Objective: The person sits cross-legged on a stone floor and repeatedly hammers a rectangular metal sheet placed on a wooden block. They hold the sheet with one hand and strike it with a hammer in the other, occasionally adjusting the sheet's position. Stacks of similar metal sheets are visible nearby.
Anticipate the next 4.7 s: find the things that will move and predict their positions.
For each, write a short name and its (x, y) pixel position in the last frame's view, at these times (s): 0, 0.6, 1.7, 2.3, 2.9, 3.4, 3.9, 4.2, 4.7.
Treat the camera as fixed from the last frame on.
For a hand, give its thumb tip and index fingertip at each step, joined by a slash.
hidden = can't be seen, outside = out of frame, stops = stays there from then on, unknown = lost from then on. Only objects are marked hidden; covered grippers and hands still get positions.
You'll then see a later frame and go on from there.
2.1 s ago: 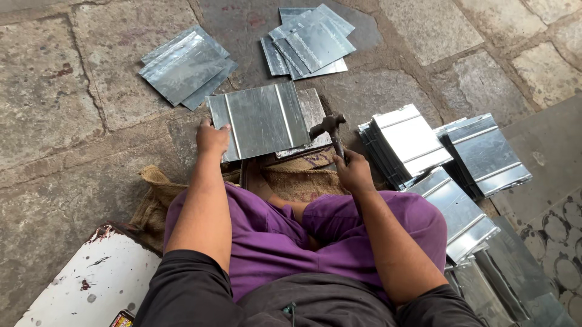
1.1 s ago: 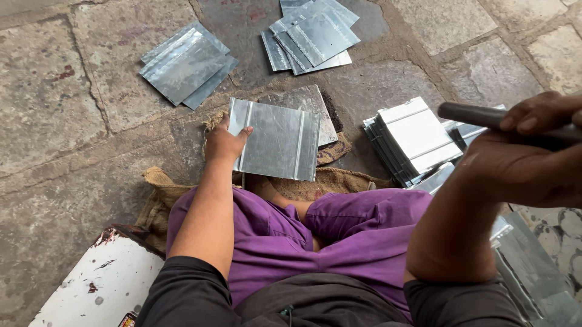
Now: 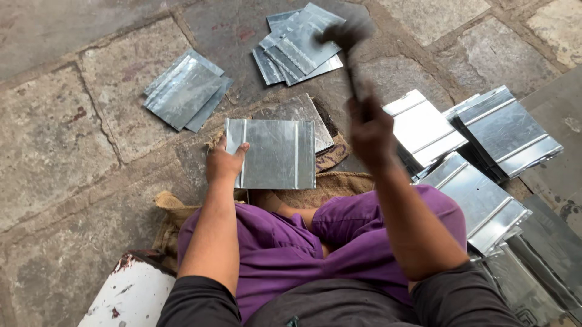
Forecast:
hammer: (353, 71) (335, 88) (321, 128) (323, 130) (349, 130) (519, 126) (428, 42) (343, 133) (513, 134)
right hand: (353, 106)/(363, 89) (341, 118)/(344, 106) (326, 144)/(327, 135) (339, 142)/(342, 133) (336, 145)/(337, 138) (425, 128)/(432, 109) (412, 114)/(415, 84) (333, 149)/(334, 143) (418, 137)/(428, 112)

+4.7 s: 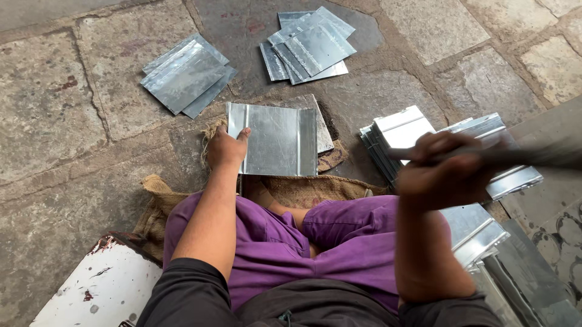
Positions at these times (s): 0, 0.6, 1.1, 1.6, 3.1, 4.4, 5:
hammer: (518, 156) (522, 139) (421, 68) (341, 116) (499, 109) (515, 135) (524, 128)
right hand: (428, 148)/(440, 126) (447, 147)/(454, 124) (402, 127)/(412, 107) (344, 146)/(345, 154) (443, 145)/(449, 119) (417, 144)/(428, 132) (433, 149)/(444, 138)

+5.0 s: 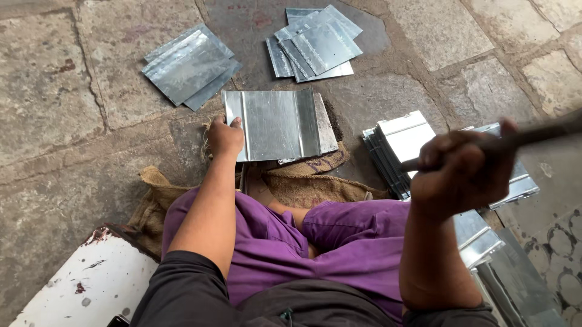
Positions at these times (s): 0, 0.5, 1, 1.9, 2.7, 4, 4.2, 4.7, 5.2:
ribbed metal sheet: (271, 125) (269, 123) (267, 121) (268, 121) (269, 118) (265, 115) (263, 113) (261, 114) (275, 123)
hammer: (526, 136) (409, 89) (325, 131) (473, 97) (381, 147) (322, 156) (342, 141) (336, 157) (358, 162)
left hand: (238, 117)/(230, 122) (235, 117)/(228, 122) (232, 117)/(226, 123) (232, 116)/(223, 120) (246, 117)/(224, 118) (239, 112)/(223, 118) (237, 113)/(219, 117) (230, 114)/(220, 116) (234, 120)/(242, 112)
right hand: (435, 152)/(447, 141) (396, 140)/(401, 127) (333, 162)/(336, 150) (406, 159)/(413, 141) (374, 170)/(368, 166) (328, 180)/(329, 173) (346, 171)/(346, 164) (339, 174)/(335, 182) (350, 165)/(350, 173)

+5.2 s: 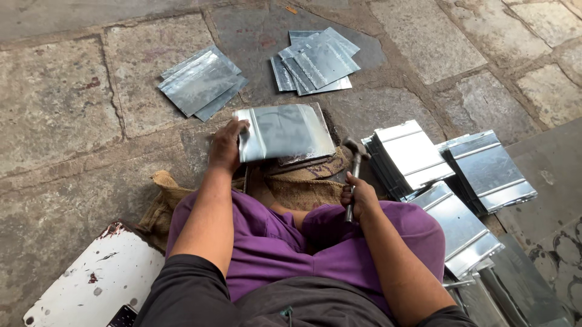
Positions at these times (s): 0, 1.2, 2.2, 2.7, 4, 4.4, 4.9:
hammer: (355, 170) (466, 103) (352, 133) (317, 155) (328, 138) (464, 166) (486, 140)
left hand: (238, 129)/(246, 121) (253, 128)/(228, 132) (253, 126)/(227, 129) (250, 129)/(234, 137) (247, 129)/(229, 136) (251, 133)/(232, 136) (250, 135)/(232, 138)
right hand: (348, 173)/(348, 181) (425, 137)/(428, 127) (350, 153)/(349, 149) (329, 168)/(326, 169) (332, 158)/(331, 155) (396, 156)/(398, 143) (446, 149)/(465, 124)

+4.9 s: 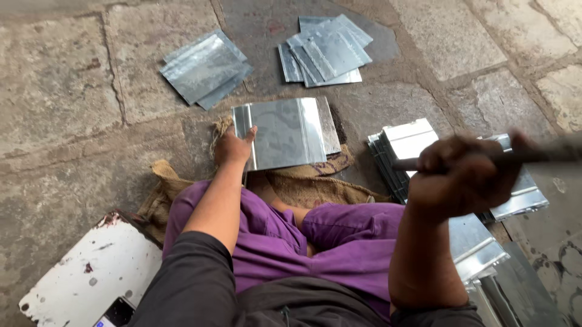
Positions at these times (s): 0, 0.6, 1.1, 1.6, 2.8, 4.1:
ribbed metal sheet: (279, 134) (276, 133) (275, 135) (275, 136) (276, 140) (276, 145)
hammer: (523, 156) (521, 146) (434, 91) (338, 121) (334, 113) (332, 115)
right hand: (475, 163)/(499, 136) (452, 151)/(450, 142) (414, 128)/(402, 125) (343, 142)/(345, 133) (346, 133)/(340, 139) (328, 135)/(327, 127)

